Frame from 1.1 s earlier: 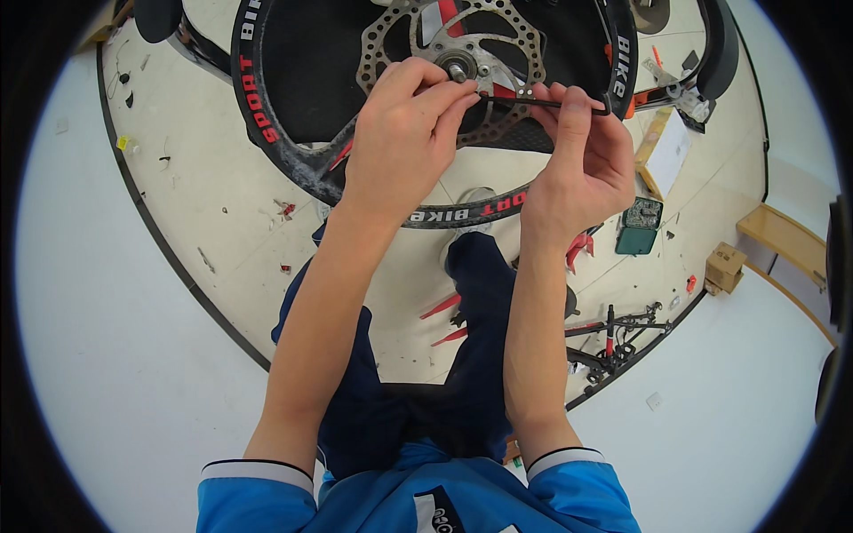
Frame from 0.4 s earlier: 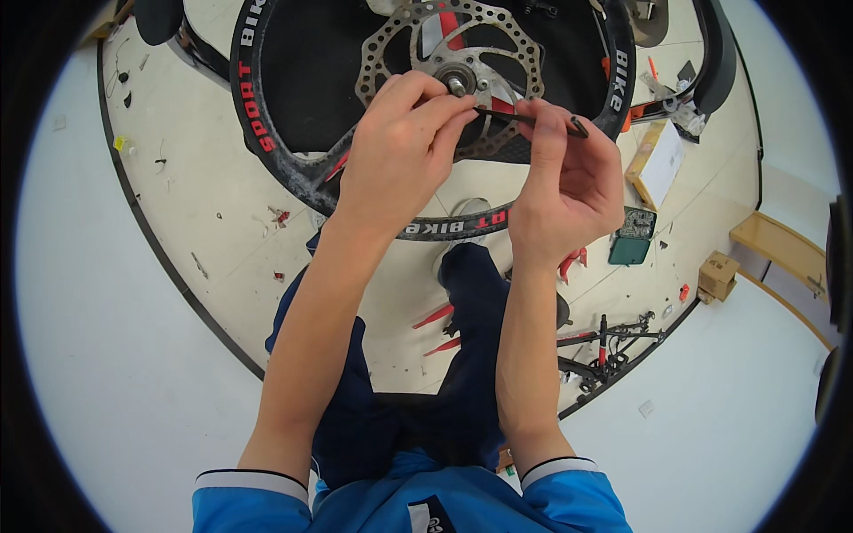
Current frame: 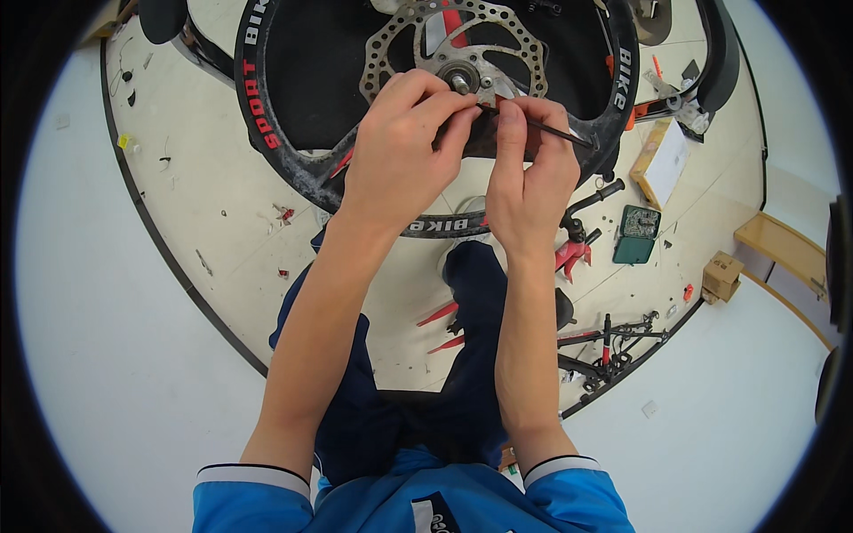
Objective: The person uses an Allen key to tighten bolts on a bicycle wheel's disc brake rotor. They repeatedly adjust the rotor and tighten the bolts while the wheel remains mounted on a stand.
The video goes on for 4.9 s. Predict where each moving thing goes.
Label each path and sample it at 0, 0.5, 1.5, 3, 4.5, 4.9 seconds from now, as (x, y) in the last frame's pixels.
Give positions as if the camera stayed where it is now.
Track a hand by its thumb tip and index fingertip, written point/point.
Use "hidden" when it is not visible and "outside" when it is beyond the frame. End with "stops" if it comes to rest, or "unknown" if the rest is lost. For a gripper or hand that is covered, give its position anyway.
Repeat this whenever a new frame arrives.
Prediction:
black L-shaped Allen key: (538, 125) (534, 132) (505, 145) (506, 150) (515, 140) (534, 138)
right hand: (505, 108)/(503, 107) (490, 111)/(496, 115) (479, 126)/(488, 102) (480, 123)/(489, 95) (496, 116)/(509, 107) (502, 123)/(517, 103)

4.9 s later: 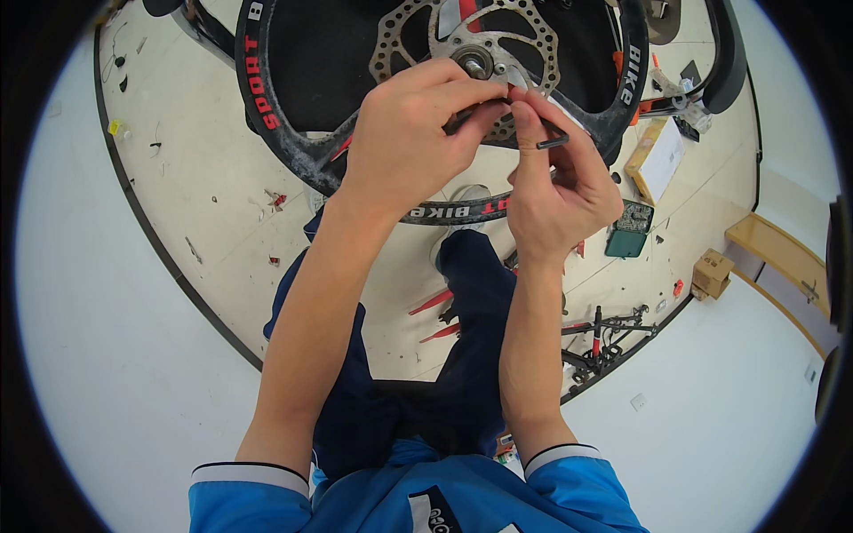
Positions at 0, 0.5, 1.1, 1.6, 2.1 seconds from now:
black L-shaped Allen key: (546, 127) (529, 129) (520, 124) (515, 127) (496, 114)
left hand: (487, 105)/(500, 85) (432, 57)/(437, 55) (447, 64)/(449, 61) (404, 23)/(374, 8) (399, 24)/(394, 14)
right hand: (514, 110)/(530, 91) (514, 119)/(520, 106) (499, 114)/(509, 105) (491, 116)/(501, 112) (482, 118)/(500, 145)

